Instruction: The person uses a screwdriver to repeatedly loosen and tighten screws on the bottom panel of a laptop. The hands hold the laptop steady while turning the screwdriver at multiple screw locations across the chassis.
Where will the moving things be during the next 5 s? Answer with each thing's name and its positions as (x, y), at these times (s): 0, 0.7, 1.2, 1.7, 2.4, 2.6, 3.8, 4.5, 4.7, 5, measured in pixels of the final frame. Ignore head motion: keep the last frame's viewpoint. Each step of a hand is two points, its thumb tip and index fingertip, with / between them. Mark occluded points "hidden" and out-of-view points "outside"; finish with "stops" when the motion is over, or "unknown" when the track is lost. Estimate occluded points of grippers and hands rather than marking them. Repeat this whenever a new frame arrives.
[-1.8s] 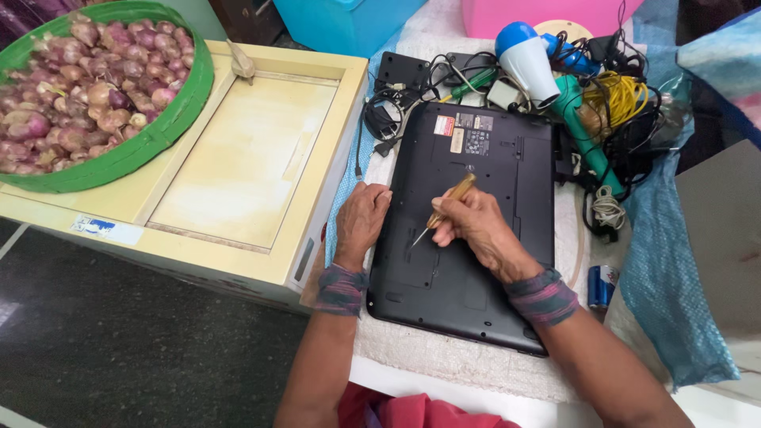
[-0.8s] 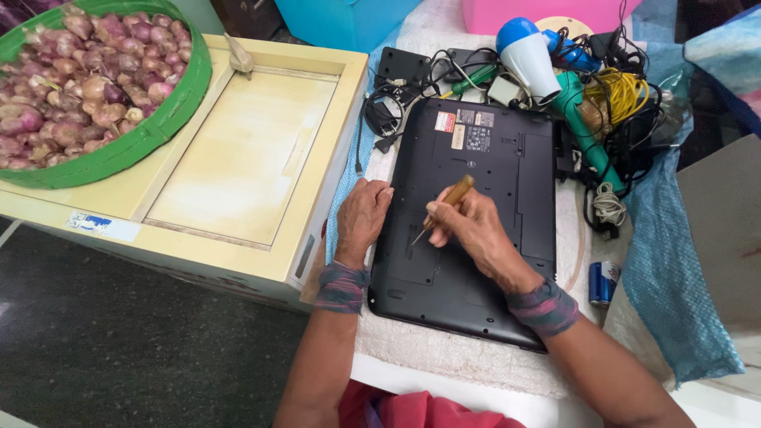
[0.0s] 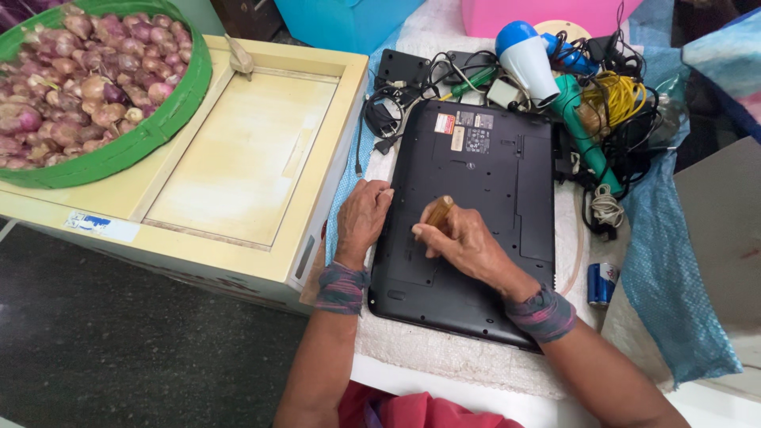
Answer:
wooden-handled screwdriver: (433, 221) (467, 179) (447, 178) (435, 147) (438, 148) (429, 154) (461, 150) (453, 157) (467, 149) (462, 152)
right hand: (418, 228)/(426, 230) (463, 180)/(465, 172) (441, 183)/(439, 176) (422, 147)/(429, 143) (424, 155)/(431, 149) (417, 164)/(420, 156) (446, 160)/(453, 154) (433, 170)/(451, 171) (449, 155)/(454, 143) (457, 158)/(455, 153)

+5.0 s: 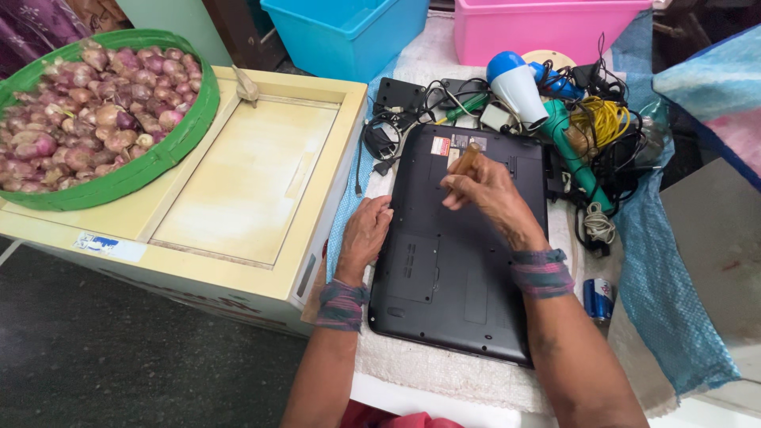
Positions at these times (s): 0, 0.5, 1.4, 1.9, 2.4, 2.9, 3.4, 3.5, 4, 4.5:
wooden-handled screwdriver: (459, 172) (450, 177) (418, 195) (419, 187) (410, 195) (422, 193) (459, 171) (463, 170) (444, 177) (428, 186)
right hand: (454, 178)/(452, 173) (438, 186)/(445, 186) (407, 202)/(419, 207) (405, 192)/(405, 186) (396, 202)/(416, 199) (415, 194)/(411, 203) (452, 160)/(449, 158) (466, 155)/(455, 156) (442, 168)/(439, 174) (424, 185)/(423, 192)

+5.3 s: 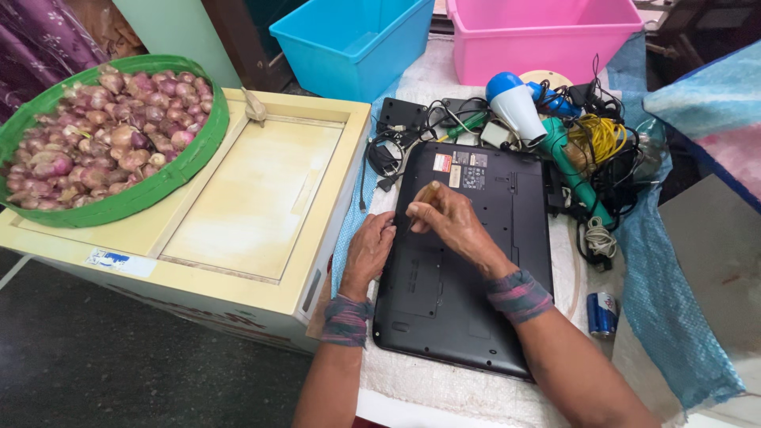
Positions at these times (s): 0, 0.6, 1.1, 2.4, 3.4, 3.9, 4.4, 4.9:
wooden-handled screwdriver: (422, 203) (455, 216) (453, 214) (481, 197) (519, 198) (526, 192) (531, 191) (541, 194)
right hand: (415, 204)/(415, 209) (452, 214)/(449, 215) (446, 219)/(447, 225) (485, 182)/(483, 174) (518, 189)/(516, 190) (533, 182)/(529, 184) (551, 175)/(546, 180) (538, 185)/(537, 191)

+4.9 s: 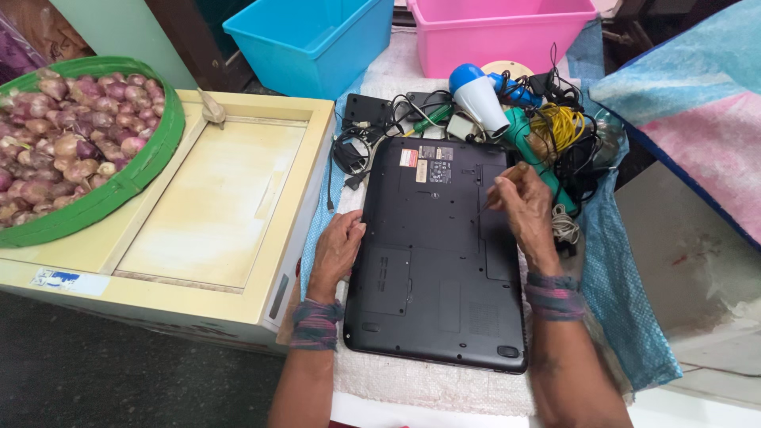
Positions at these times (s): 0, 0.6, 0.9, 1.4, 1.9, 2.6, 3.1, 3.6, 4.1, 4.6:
wooden-handled screwdriver: (504, 187) (525, 178) (508, 178) (500, 183) (501, 177) (521, 172) (509, 176) (520, 179) (518, 177) (509, 175)
right hand: (501, 178)/(501, 184) (528, 167)/(529, 165) (502, 175)/(504, 171) (491, 184)/(498, 175) (493, 177)/(497, 166) (511, 171)/(517, 163) (505, 174)/(510, 169) (534, 171)/(523, 176) (520, 169)/(522, 168) (505, 172)/(509, 172)

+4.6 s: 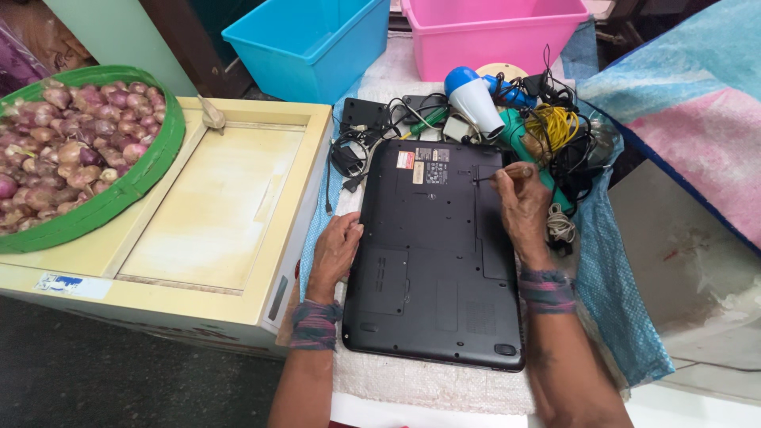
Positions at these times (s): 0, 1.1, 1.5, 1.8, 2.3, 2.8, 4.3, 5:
wooden-handled screwdriver: (504, 176) (525, 178) (510, 182) (491, 185) (492, 187) (493, 184) (475, 191) (484, 187)
right hand: (500, 173)/(504, 173) (530, 167)/(533, 166) (522, 172)/(520, 173) (497, 178)/(497, 179) (496, 180)/(492, 179) (510, 170)/(503, 176) (476, 184)/(475, 182) (487, 177)/(483, 181)

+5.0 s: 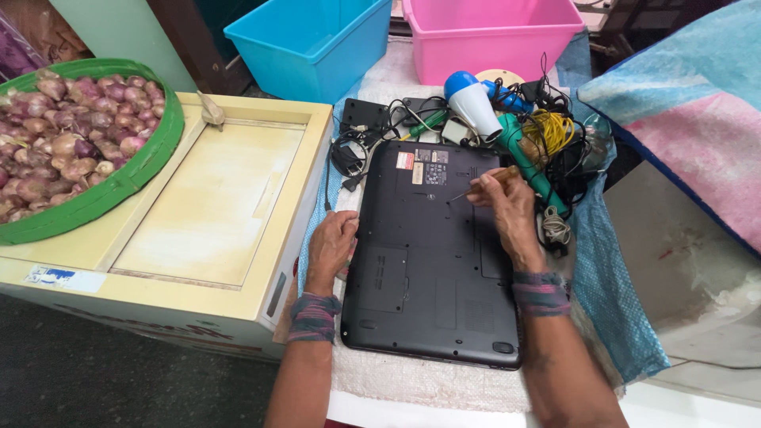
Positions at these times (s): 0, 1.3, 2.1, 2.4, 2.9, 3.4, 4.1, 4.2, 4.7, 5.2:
wooden-handled screwdriver: (484, 185) (492, 185) (480, 188) (488, 182) (496, 190) (483, 195) (479, 211) (479, 212) (478, 227) (497, 227)
right hand: (487, 176)/(483, 180) (490, 180)/(486, 183) (479, 184)/(478, 181) (499, 174)/(494, 171) (492, 179)/(498, 183) (476, 187)/(484, 189) (482, 203)/(477, 196) (480, 207)/(477, 200) (475, 218)/(477, 220) (486, 221)/(488, 220)

